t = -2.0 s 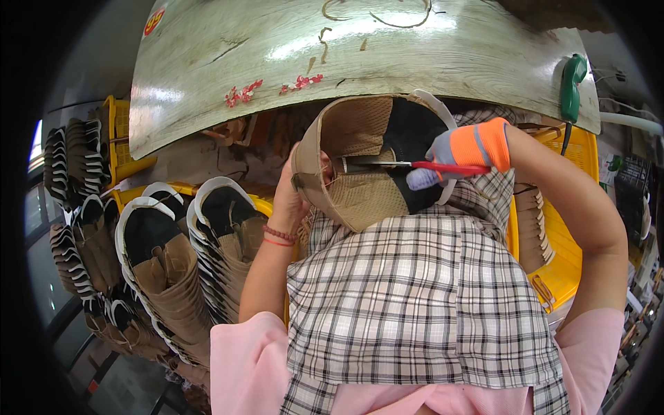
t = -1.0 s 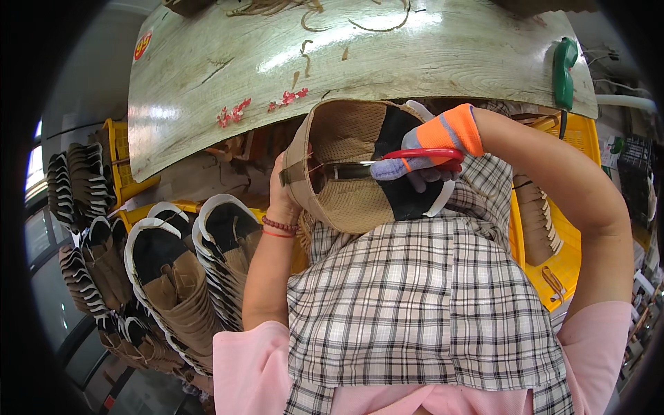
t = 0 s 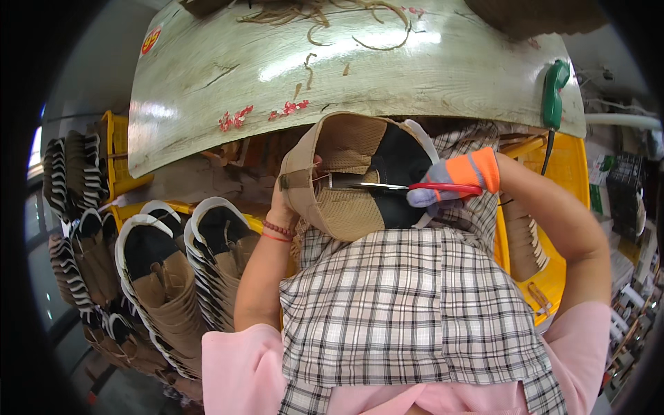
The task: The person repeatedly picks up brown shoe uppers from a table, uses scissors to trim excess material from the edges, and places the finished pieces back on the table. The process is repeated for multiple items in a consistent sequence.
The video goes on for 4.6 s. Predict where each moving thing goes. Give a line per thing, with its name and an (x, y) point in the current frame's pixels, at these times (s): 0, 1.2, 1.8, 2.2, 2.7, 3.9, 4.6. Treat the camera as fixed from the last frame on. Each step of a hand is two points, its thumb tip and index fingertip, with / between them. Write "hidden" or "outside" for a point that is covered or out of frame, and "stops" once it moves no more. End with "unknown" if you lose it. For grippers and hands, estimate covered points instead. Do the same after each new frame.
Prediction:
red-handled scissors: (409, 187) (425, 159) (422, 152) (457, 152) (444, 151) stops
brown shoe upper with white toe trim: (355, 174) (356, 173) (353, 162) (316, 110) hidden outside outside
brown shoe upper with white toe trim: hidden hidden outside outside hidden outside (316, 5)
left hand: (295, 158)/(308, 146) (322, 152)/(330, 141) (326, 151)/(332, 135) (251, 110)/(274, 80) unknown
right hand: (408, 210)/(435, 212) (435, 177)/(441, 155) (430, 165)/(436, 149) (449, 157)/(454, 155) (442, 164)/(449, 165) (444, 164)/(448, 162) (444, 162)/(452, 155)

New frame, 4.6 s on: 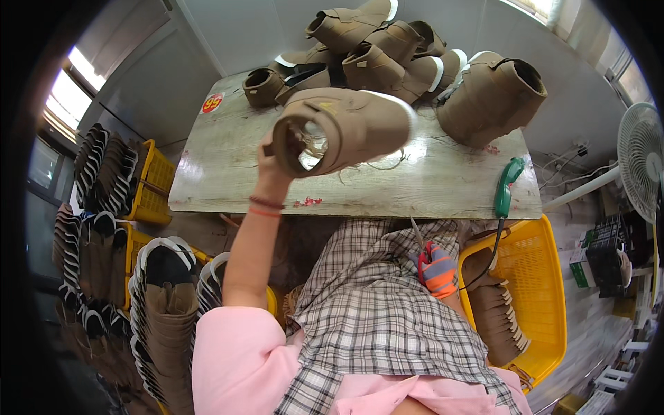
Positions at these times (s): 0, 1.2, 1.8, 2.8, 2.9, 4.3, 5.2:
red-handled scissors: (422, 245) (431, 243) (398, 269) (391, 247) (391, 247) (368, 239) (375, 236)
brown shoe upper with white toe trim: (340, 129) (301, 277) (345, 264) (344, 256) stops
left hand: (278, 127)/(288, 121) (279, 279)/(264, 280) (295, 240)/(293, 225) (314, 246)/(321, 243) (314, 247)/(321, 243) (312, 242)/(320, 232) (313, 240)/(323, 230)
right hand: (419, 254)/(425, 249) (424, 244)/(427, 242) (403, 279)/(409, 271) (403, 253)/(406, 239) (405, 254)/(408, 240) (381, 243)/(382, 231) (385, 244)/(390, 233)

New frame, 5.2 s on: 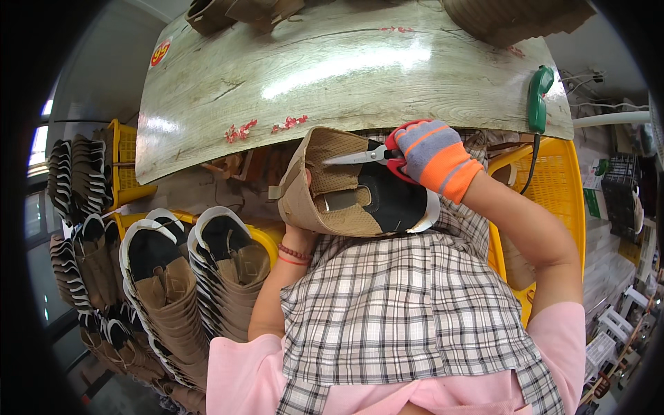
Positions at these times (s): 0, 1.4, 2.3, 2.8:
red-handled scissors: (380, 155) (378, 198) (373, 199) (366, 202)
brown shoe upper with white toe trim: (349, 185) (338, 193) stops
left hand: (301, 171)/(312, 155) (311, 221)/(312, 212) stops
right hand: (394, 164)/(398, 149) (396, 201)/(395, 184) (387, 229)/(403, 188) (378, 223)/(398, 198)

